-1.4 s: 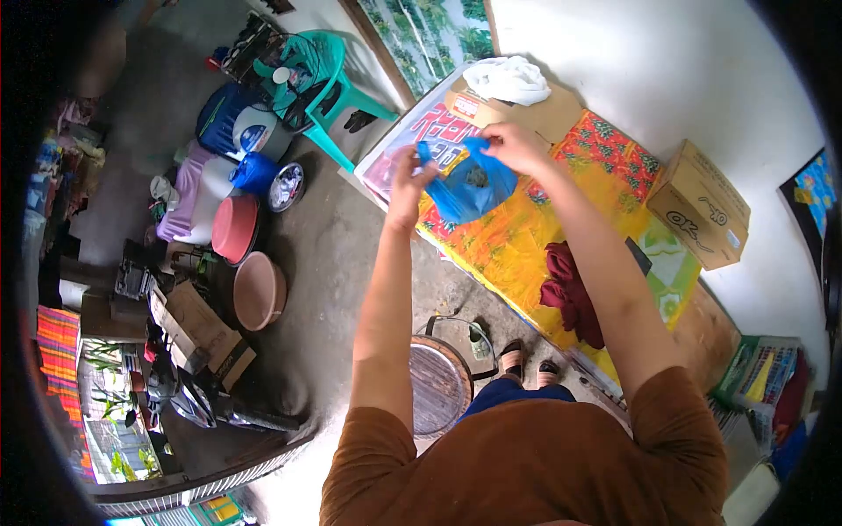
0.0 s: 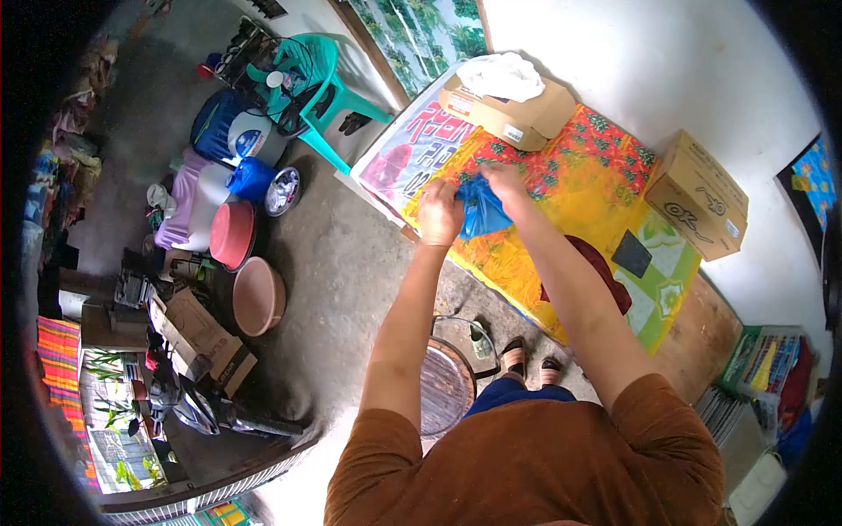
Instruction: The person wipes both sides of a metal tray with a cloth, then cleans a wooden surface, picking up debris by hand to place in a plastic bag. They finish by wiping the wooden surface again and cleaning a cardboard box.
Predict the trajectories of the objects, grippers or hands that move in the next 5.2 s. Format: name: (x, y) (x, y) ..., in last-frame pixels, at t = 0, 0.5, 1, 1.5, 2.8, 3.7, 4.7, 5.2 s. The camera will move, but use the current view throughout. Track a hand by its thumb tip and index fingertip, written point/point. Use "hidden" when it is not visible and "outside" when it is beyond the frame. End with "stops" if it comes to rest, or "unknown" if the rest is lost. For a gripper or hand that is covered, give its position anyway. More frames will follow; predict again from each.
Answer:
blue plastic bag: (480, 208) (482, 203) (489, 207) (484, 210) (491, 197) (449, 171) stops
maroon cloth: (592, 274) (592, 274) (592, 274) (592, 274) (596, 235) (638, 131) (718, 247) (724, 234)
left hand: (457, 198)/(454, 193) (425, 217)/(430, 222) (486, 191)/(487, 192) (481, 201)/(481, 196) (480, 206)/(480, 193) (509, 296)/(485, 268) (607, 238)/(610, 221) (613, 255)/(605, 239)
right hand: (480, 167)/(475, 171) (522, 170)/(520, 176) (488, 179)/(486, 168) (490, 196)/(483, 189) (557, 277)/(566, 247) (626, 122)/(634, 117) (629, 290)/(627, 274) (665, 238)/(678, 230)

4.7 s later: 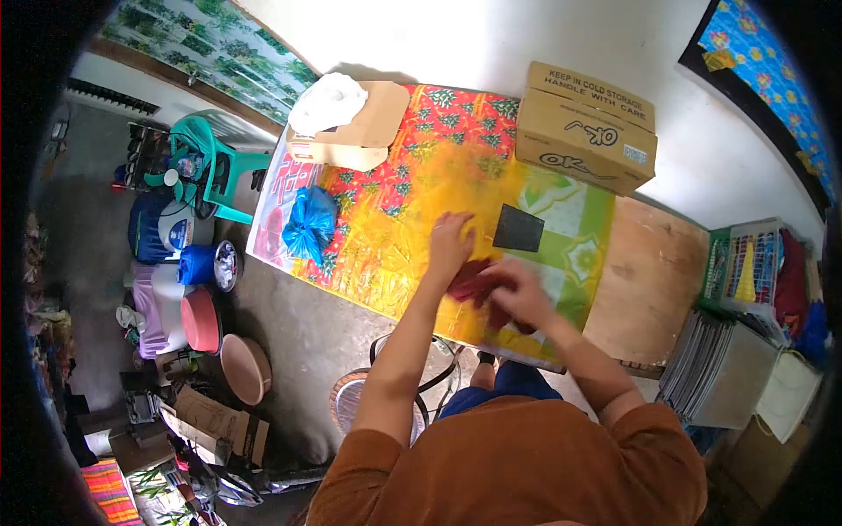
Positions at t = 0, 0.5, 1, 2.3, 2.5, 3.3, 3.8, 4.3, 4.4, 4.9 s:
maroon cloth: (484, 288) (568, 205) (457, 299) (598, 316) (662, 159) (625, 224) (649, 208) (626, 238) (611, 253) (543, 117)
flat black square sheet: (518, 229) (504, 241) (369, 266) (526, 181) (496, 207) (542, 108) (444, 187) stops
closed cardboard box printed OK: (587, 129) (587, 129) (587, 129) (587, 129) (587, 129) (587, 129) (587, 125) (554, 154) (529, 171) (468, 207)
left hand: (472, 230)/(469, 211) (491, 241)/(478, 227) (362, 271)/(358, 285) (512, 188)/(511, 198) (486, 215)/(488, 225) (529, 108)/(525, 117) (516, 119)/(487, 126) (486, 153)/(482, 150) (459, 173)/(456, 170) (453, 252)/(431, 266)
right hand: (498, 291)/(487, 276) (552, 196)/(568, 179) (440, 313)/(436, 297) (584, 289)/(581, 268) (665, 139)/(669, 125) (623, 213)/(622, 201) (654, 181)/(661, 152) (619, 217)/(613, 183) (599, 234)/(591, 197) (512, 118)/(503, 96)

